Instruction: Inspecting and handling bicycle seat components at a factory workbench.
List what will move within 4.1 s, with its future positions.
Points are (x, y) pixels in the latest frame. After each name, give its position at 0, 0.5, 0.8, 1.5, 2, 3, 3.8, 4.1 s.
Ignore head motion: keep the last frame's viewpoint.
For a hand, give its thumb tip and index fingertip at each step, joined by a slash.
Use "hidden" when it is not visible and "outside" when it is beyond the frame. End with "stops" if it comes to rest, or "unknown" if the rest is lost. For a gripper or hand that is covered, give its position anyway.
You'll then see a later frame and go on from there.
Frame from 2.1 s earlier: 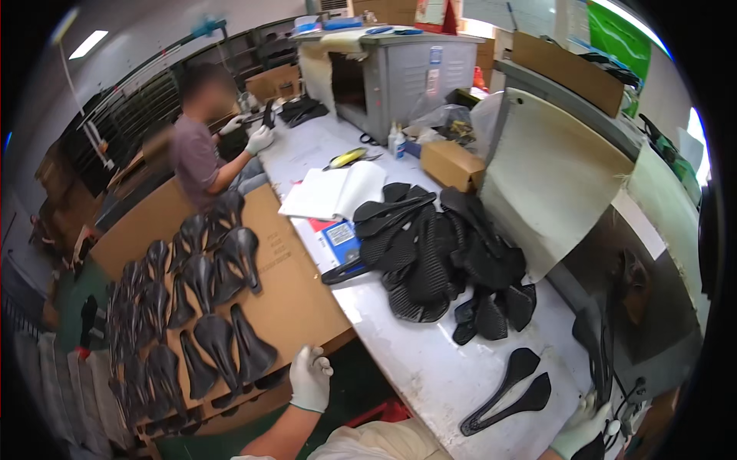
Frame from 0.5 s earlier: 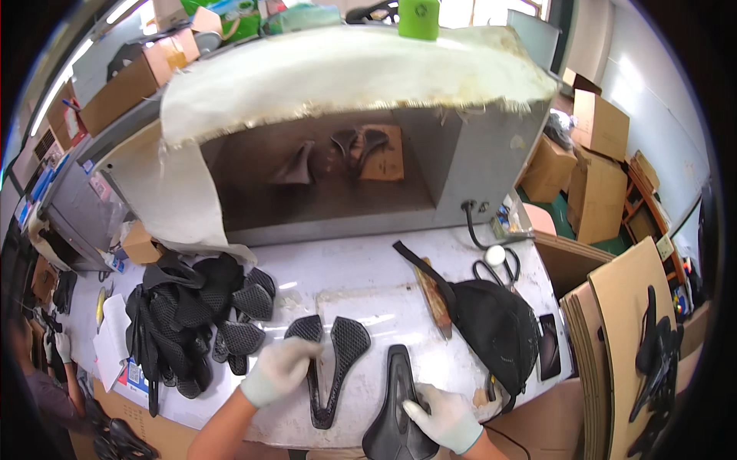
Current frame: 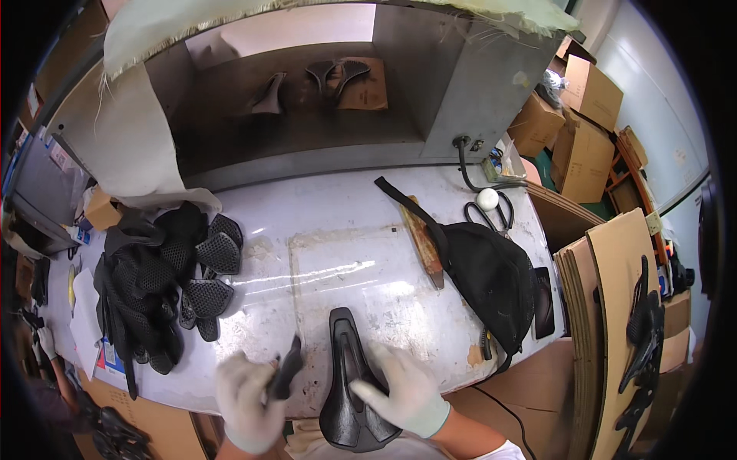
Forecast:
black saddle shell with rails: (351, 389) (352, 390) (356, 386) (355, 386) (355, 394) (359, 404) stops
black honeycomb saddle pad: (284, 370) (349, 370) (356, 373) (355, 380) (353, 378) (369, 393) stops
left hand: (281, 386)/(270, 363) (336, 395)/(313, 346) (344, 385)/(330, 345) (348, 395)/(334, 358) (347, 392)/(329, 351) (342, 370)/(343, 331) stops
right hand: (357, 384)/(374, 347) (370, 386)/(367, 338) (375, 382)/(369, 344) (370, 399)/(364, 356) (366, 390)/(365, 352) (401, 455)/(380, 429) (395, 448)/(376, 425) (397, 432)/(381, 423)

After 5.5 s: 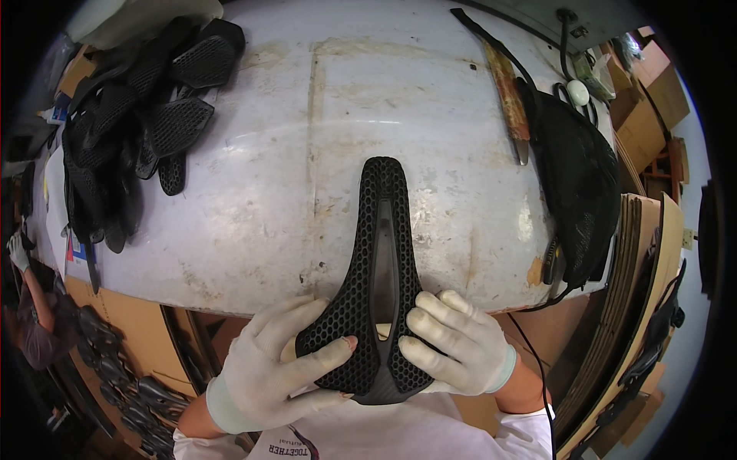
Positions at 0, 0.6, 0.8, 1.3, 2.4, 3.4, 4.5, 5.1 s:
black saddle shell with rails: (383, 293) (375, 288) (374, 290) (377, 288) (369, 371) (366, 392) (333, 374) (347, 368)
black honeycomb saddle pad: (378, 287) (373, 282) (372, 282) (375, 284) (370, 364) (371, 406) (345, 401) (326, 376)
left hand: (345, 398)/(353, 344) (334, 360)/(345, 347) (344, 363)/(359, 355) (371, 250)/(357, 205) (371, 394)/(364, 322) (347, 397)/(364, 370) (296, 413)/(280, 392) (208, 376)/(262, 335)
right hand: (422, 358)/(406, 338) (418, 360)/(400, 341) (418, 362)/(398, 342) (421, 351)/(403, 340) (376, 379)/(366, 322) (356, 442)/(401, 392) (380, 425)/(408, 394) (468, 405)/(455, 369)

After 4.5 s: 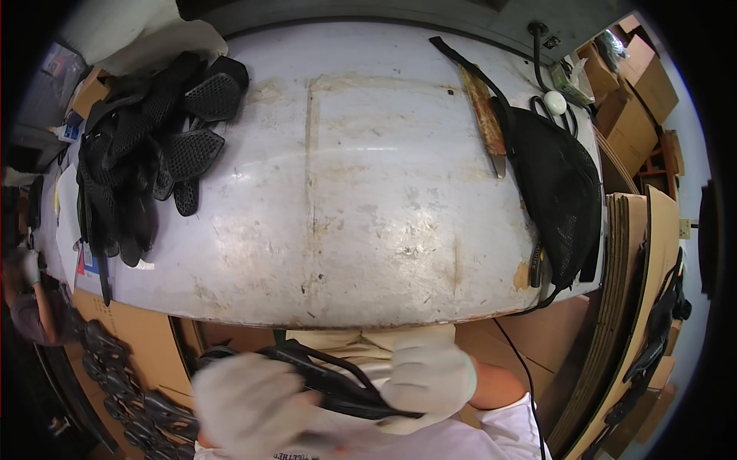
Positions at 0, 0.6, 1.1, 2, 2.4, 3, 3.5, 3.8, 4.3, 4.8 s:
black saddle shell with rails: (328, 377) (339, 369) (333, 369) (353, 320) (348, 310) (336, 312) (337, 307) (339, 305) (340, 301) (341, 298)
black honeycomb saddle pad: (340, 402) (321, 378) (336, 388) (351, 362) (346, 355) (327, 358) (324, 355) (319, 349) (323, 339) (325, 341)
left hand: (295, 414)/(280, 394) (214, 377)/(263, 346) (223, 385)/(279, 367) (327, 390)/(322, 343) (320, 375)/(318, 346) (309, 371)/(299, 347) (296, 365)/(291, 351) (331, 357)/(287, 337) (316, 350)/(295, 321) (337, 346)/(301, 321)
right hand: (375, 426)/(400, 396) (455, 400)/(444, 371) (411, 410)/(419, 370) (368, 371)/(420, 335) (375, 363)/(439, 341) (355, 368)/(425, 338) (353, 370)/(423, 330) (353, 361)/(416, 326) (356, 350)/(420, 312) (349, 351)/(422, 325)

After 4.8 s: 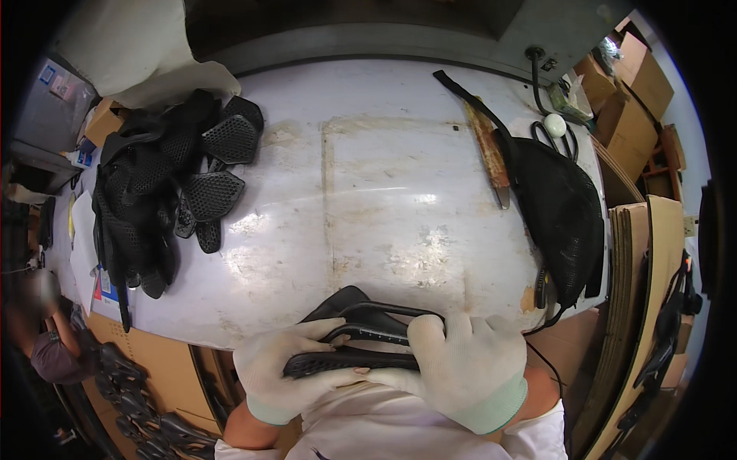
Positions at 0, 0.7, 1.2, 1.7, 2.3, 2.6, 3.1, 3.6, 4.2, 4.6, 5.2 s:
black saddle shell with rails: (366, 325) (373, 329) (317, 323) (323, 320) (333, 314) (354, 375) (367, 393) (370, 367) (387, 349) stops
black honeycomb saddle pad: (351, 363) (364, 311) (308, 305) (312, 304) (325, 305) (355, 370) (362, 401) (364, 397) (409, 378) (415, 376) (420, 379)
left hand: (362, 368)/(330, 346) (382, 400)/(349, 298) (364, 419)/(269, 298) (357, 404)/(274, 290) (340, 361)/(299, 294) (335, 406)/(351, 351) (334, 425)/(345, 402) (354, 416)/(354, 385) (397, 406)/(399, 364) (395, 401)/(399, 363) (400, 397)/(398, 370)
right hand: (373, 372)/(438, 348) (399, 344)/(374, 319) (393, 361)/(347, 339) (403, 376)/(345, 336) (367, 404)/(363, 341) (409, 397)/(426, 316) (399, 419)/(400, 393) (398, 412)/(395, 379) (399, 392)/(419, 359) (406, 386)/(426, 352) (418, 381)/(425, 367)

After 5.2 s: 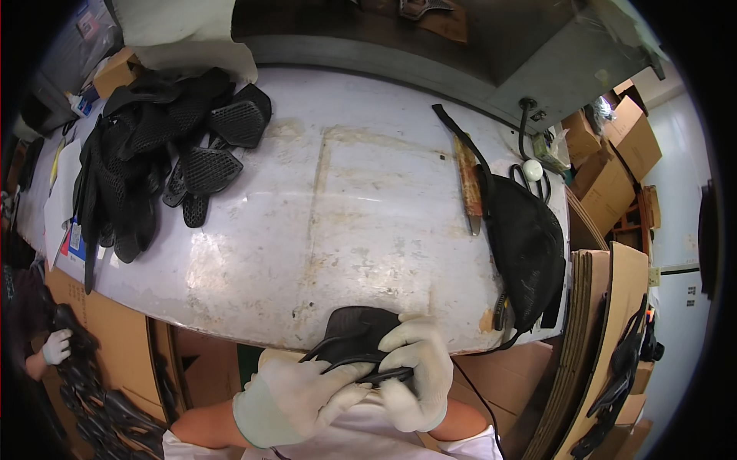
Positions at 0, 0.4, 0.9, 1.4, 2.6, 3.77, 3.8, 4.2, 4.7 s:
black saddle shell with rails: (357, 345) (356, 345) (356, 344) (358, 345) (361, 410) (364, 387) stops
black honeycomb saddle pad: (383, 377) (375, 380) (371, 377) (360, 364) (358, 416) (362, 394) stops
left hand: (362, 394)/(361, 368) (364, 400)/(358, 368) (358, 400)/(354, 364) (348, 389)/(347, 363) (327, 406)/(347, 376) (365, 396)/(361, 352) (366, 395)/(362, 352) (373, 379)/(361, 357) (358, 373)/(348, 371)
right hand: (382, 379)/(390, 365) (389, 379)/(387, 358) (359, 386)/(376, 357) (377, 383)/(388, 322) (398, 382)/(380, 373) (373, 384)/(385, 354) (372, 385)/(385, 355) (388, 372)/(386, 354) (410, 358)/(382, 356)

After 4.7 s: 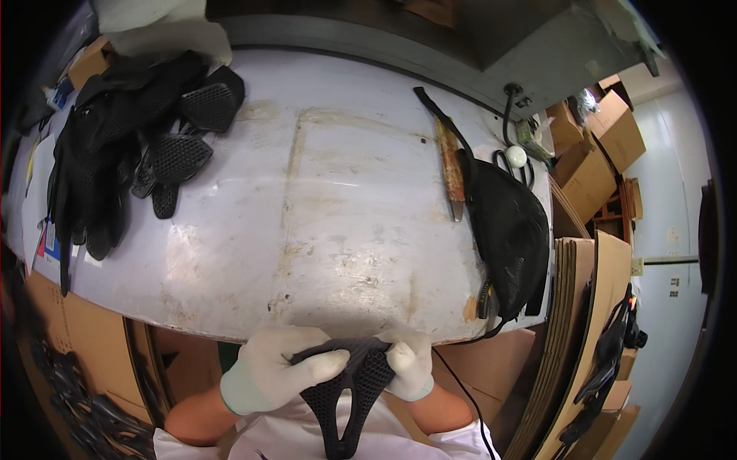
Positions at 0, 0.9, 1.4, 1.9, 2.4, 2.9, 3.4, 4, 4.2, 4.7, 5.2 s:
black saddle shell with rails: (346, 385) (329, 315) (582, 260) hidden hidden hidden hidden hidden hidden hidden hidden
black honeycomb saddle pad: (346, 391) (327, 310) (584, 256) hidden hidden hidden hidden hidden hidden hidden hidden
black honeycomb saddle pad: outside outside outside outside outside outside outside (420, 27) (395, 195) (379, 205) (379, 205)
black honeycomb saddle pad: hidden hidden hidden hidden hidden (348, 226) (455, 206) (533, 181) (525, 88) outside outside
black honeycomb saddle pad: hidden hidden hidden hidden (165, 129) (230, 186) (267, 205) stops
left hand: (340, 370)/(330, 366) (256, 336)/(211, 296) (227, 255)/(249, 197) (151, 181)/(128, 144) (162, 197)/(144, 179) (293, 257)/(303, 224) (404, 32)/(397, 7) (387, 84)/(380, 32) (356, 294)/(343, 245) (258, 312)/(233, 284) (260, 306)/(246, 287)
right hand: (394, 351)/(364, 348) (366, 328)/(368, 301) (553, 341)/(523, 336) (543, 309)/(538, 297) (380, 306)/(372, 293) (388, 284)/(365, 276) (485, 279)/(469, 267) (582, 260)/(560, 247) (577, 178)/(554, 167) (394, 2)/(375, 5) outside

